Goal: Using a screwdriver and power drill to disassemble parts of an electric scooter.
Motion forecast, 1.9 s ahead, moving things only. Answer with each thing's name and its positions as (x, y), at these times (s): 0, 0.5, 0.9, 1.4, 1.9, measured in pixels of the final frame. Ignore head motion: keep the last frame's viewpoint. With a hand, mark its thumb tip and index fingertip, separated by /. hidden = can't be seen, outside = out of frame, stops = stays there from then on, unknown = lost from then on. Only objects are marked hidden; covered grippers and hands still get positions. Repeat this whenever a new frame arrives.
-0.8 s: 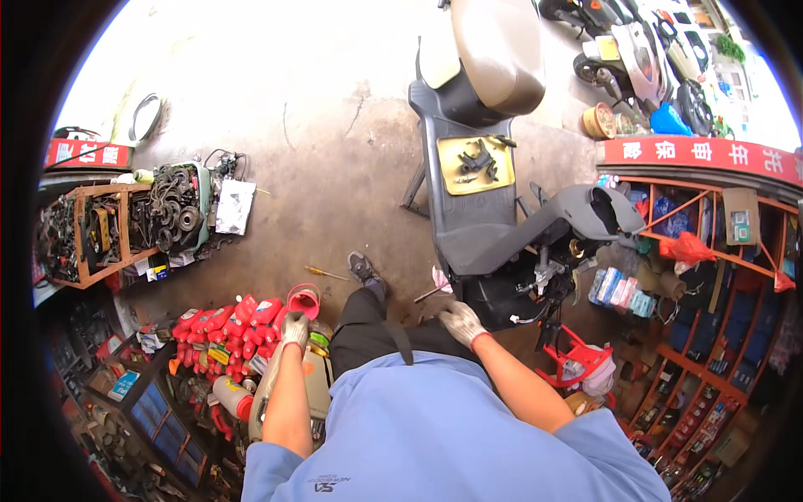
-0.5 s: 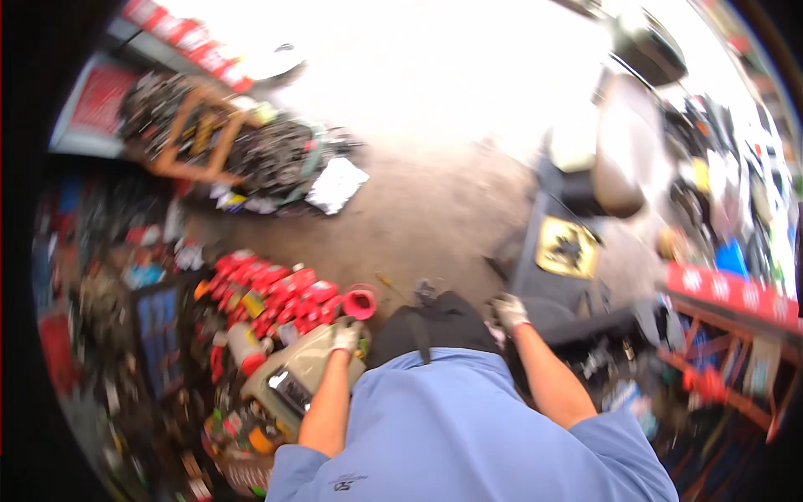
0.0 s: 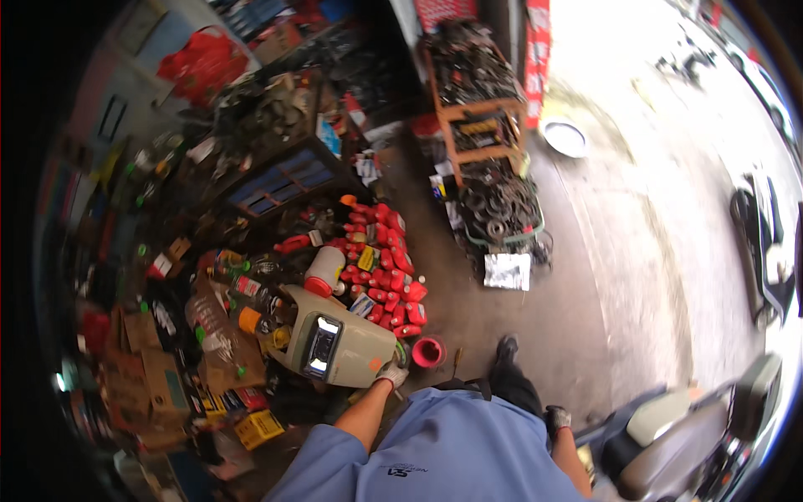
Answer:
left hand: (406, 369)/(399, 366) (399, 327)/(399, 333) (364, 269)/(364, 272) (356, 163)/(357, 166) (362, 88)/(363, 88)
right hand: (547, 411)/(545, 406) (548, 305)/(545, 306) (426, 195)/(426, 200) (406, 131)/(406, 132) (386, 84)/(384, 84)

